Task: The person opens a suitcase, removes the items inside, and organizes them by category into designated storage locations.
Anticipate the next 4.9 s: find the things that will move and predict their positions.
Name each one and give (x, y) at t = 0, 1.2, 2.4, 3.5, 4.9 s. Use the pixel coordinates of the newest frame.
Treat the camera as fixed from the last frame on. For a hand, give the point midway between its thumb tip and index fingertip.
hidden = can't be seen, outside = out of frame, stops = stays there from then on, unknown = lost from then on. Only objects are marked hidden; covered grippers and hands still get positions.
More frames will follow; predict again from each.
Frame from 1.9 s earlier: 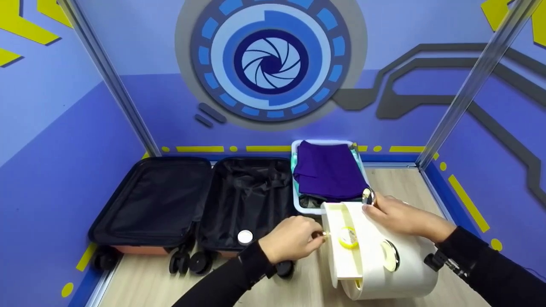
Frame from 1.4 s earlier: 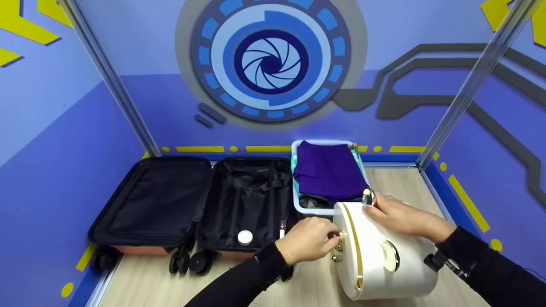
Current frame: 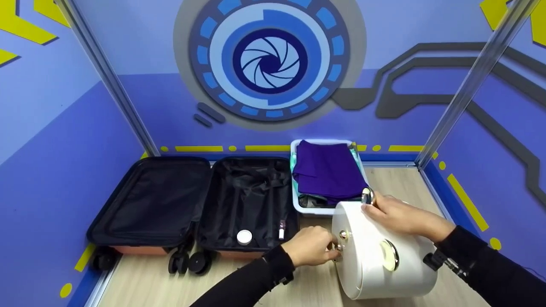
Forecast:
small dark red cosmetic bottle: (282, 229) (282, 229) (282, 229) (278, 227) (331, 234)
left hand: (340, 254) (314, 251) (286, 212) (286, 221) (335, 241)

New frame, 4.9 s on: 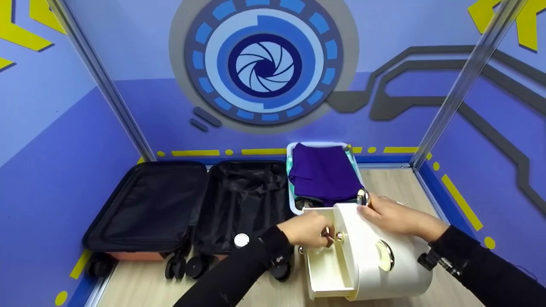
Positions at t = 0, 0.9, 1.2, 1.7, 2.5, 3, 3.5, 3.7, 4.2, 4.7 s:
left hand: (332, 242) (327, 242) (325, 233) (302, 221) (304, 255) (313, 253) (328, 252) (335, 252) (341, 253) (337, 250)

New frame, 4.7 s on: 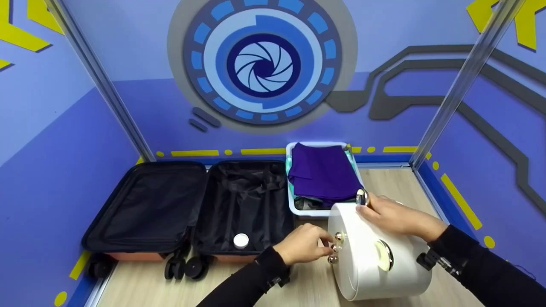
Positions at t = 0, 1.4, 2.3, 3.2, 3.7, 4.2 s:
left hand: (336, 250) (333, 265) (321, 267) (300, 267) (299, 264) (275, 234)

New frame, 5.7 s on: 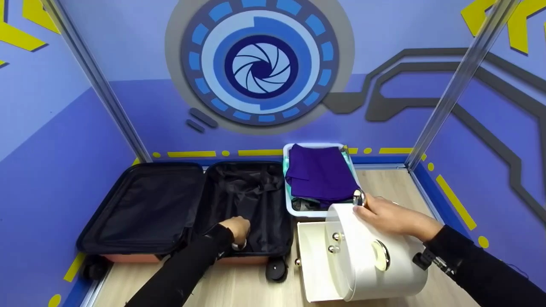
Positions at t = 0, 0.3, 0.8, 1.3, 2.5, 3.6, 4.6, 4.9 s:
small round white jar: (239, 244) (254, 236) (282, 221) (319, 255) (322, 259) (320, 259) hidden hidden
left hand: (243, 245) (248, 241) (289, 226) (319, 258) (323, 259) (300, 266) (314, 265) (322, 265)

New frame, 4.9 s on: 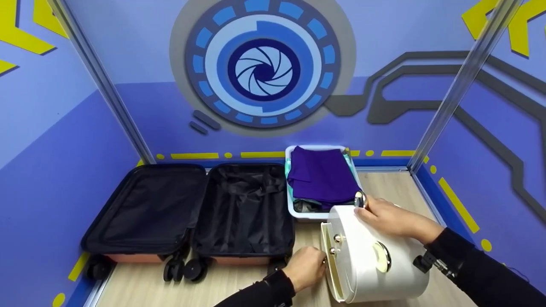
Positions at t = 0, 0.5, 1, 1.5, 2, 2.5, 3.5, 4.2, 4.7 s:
white cosmetic organizer with drawers: (376, 254) (377, 254) (377, 254) (377, 253) (377, 253) (377, 253) (376, 253) (379, 253) (393, 254)
left hand: (324, 267) (327, 268) (329, 267) (324, 259) (269, 229) (266, 261) stops
right hand: (359, 213) (358, 211) (358, 213) (358, 213) (359, 213) (359, 213) (356, 204) (366, 205) (381, 208)

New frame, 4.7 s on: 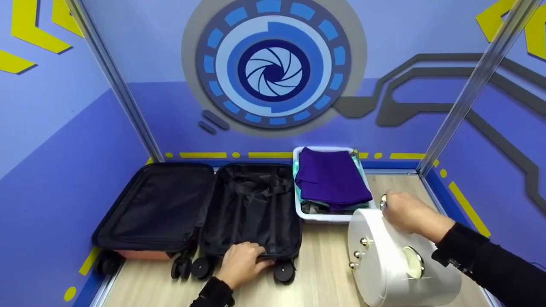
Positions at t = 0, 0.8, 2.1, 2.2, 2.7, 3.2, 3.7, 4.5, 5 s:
white cosmetic organizer with drawers: (403, 258) (418, 254) (421, 249) (421, 249) (422, 233) (424, 220) (418, 204) (416, 200) (419, 199)
right hand: (390, 211) (404, 203) unknown

